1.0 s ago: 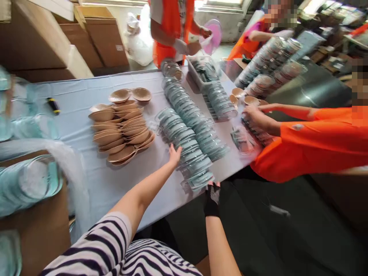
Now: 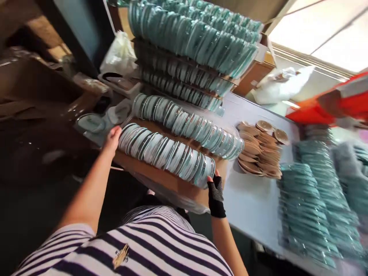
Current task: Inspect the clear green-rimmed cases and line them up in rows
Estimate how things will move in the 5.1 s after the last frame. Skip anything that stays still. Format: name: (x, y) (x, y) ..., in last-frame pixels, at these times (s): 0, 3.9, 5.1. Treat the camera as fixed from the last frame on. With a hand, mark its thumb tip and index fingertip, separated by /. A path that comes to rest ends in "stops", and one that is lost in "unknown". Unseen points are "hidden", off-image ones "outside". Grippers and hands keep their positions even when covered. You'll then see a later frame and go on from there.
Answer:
oval Sbeauty label card: hidden (68, 91) (99, 101)
left hand: (125, 130)/(122, 128) (16, 145)/(31, 138) unknown

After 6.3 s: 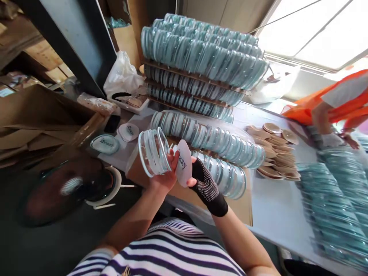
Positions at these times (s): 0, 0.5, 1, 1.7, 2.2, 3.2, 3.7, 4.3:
clear green-rimmed case: (155, 152) (165, 164) (174, 151) (201, 163) (205, 169) (214, 169) (228, 188) (216, 196)
oval Sbeauty label card: (183, 163) (218, 173) (223, 181) (209, 167) (221, 182) (231, 180) (239, 201) (276, 227)
left hand: (152, 155)/(166, 151) (158, 154)/(173, 147) (164, 161)/(171, 142) (188, 171)/(190, 152) (186, 175)/(197, 158) (198, 179)/(198, 155) (198, 181)/(200, 155) (191, 196)/(199, 158)
right hand: (187, 182)/(182, 158) (221, 178)/(216, 179) (223, 184)/(215, 179) (213, 186)/(214, 196) (222, 190)/(214, 196) unknown

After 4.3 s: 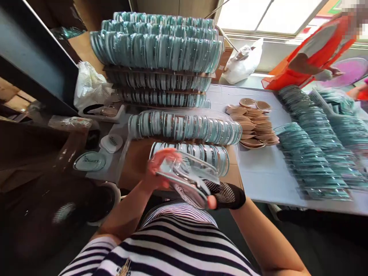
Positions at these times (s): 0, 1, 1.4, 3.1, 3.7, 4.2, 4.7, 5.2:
clear green-rimmed case: (187, 178) (247, 177) (249, 180) (249, 180) hidden hidden hidden hidden
clear green-rimmed case: hidden hidden hidden (233, 185) (270, 173) (288, 167) (260, 184) (266, 185)
left hand: (165, 185)/(170, 148) (200, 170)/(203, 165) (206, 170)/(213, 159) (211, 185)/(210, 171) unknown
right hand: (210, 199)/(187, 190) (249, 178)/(259, 176) (222, 162)/(226, 155) (253, 248)/(211, 194) unknown

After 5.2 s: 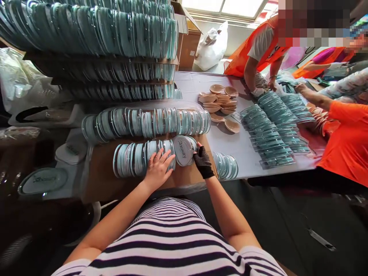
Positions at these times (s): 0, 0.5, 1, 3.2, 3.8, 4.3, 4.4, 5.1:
clear green-rimmed case: (185, 150) (172, 185) (188, 166) hidden hidden hidden hidden hidden
clear green-rimmed case: hidden hidden hidden (173, 170) (176, 178) (176, 180) (176, 179) (183, 177)
left hand: (170, 168)/(173, 157) (163, 183)/(163, 168) (179, 183)/(181, 160) (163, 175)/(164, 163) (140, 171)/(161, 154) (141, 161)/(164, 154) (144, 156)/(164, 150) (161, 211)/(163, 187)
right hand: (191, 152)/(194, 141) (201, 170)/(200, 160) (198, 179)/(204, 152) (205, 165)/(194, 160) (211, 197)/(172, 178) (207, 194)/(169, 182) (202, 200)/(169, 184) (185, 203)/(174, 194)

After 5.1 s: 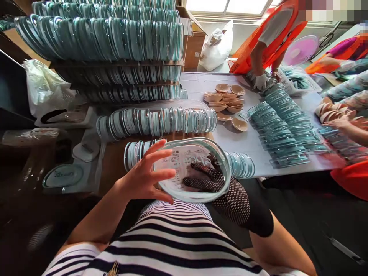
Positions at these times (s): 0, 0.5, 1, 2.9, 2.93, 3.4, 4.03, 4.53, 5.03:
clear green-rimmed case: (191, 169) (186, 183) (203, 164) hidden hidden hidden hidden hidden hidden
clear green-rimmed case: hidden hidden hidden (178, 159) (179, 159) (184, 164) (185, 165) (266, 146) (262, 164)
left hand: (172, 200)/(174, 176) (176, 188)/(180, 164) (193, 173)/(191, 146) (159, 164)/(165, 145) (161, 165)/(167, 145) (170, 173)/(172, 143) (166, 173)/(165, 171) (192, 173)/(194, 158) (184, 171)/(188, 165)
right hand: (194, 195)/(183, 186) (184, 213)/(166, 186) (215, 177)/(218, 153) (195, 166)/(176, 158) (198, 168)/(175, 160) (216, 153)/(174, 154) (205, 170)/(201, 159) (265, 155)/(285, 143) (265, 154)/(268, 156)

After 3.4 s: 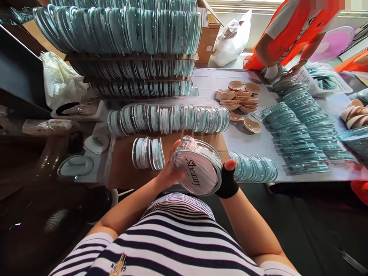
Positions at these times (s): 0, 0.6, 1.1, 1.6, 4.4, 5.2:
clear green-rimmed case: (197, 166) (198, 167) (284, 152) (276, 170) hidden hidden
clear green-rimmed case: hidden hidden hidden hidden (292, 165) (279, 171)
clear green-rimmed case: hidden hidden hidden hidden (151, 151) (164, 154)
left hand: (182, 174)/(183, 143) (177, 174)/(178, 172) (201, 175)/(204, 159) (193, 172)/(197, 166) (141, 142)/(137, 137) (159, 157)/(161, 155)
right hand: (234, 158)/(186, 154) (218, 173)/(215, 162) (282, 161)/(308, 150) (280, 160)/(284, 162) (288, 155)/(288, 153) (175, 149)/(175, 138)

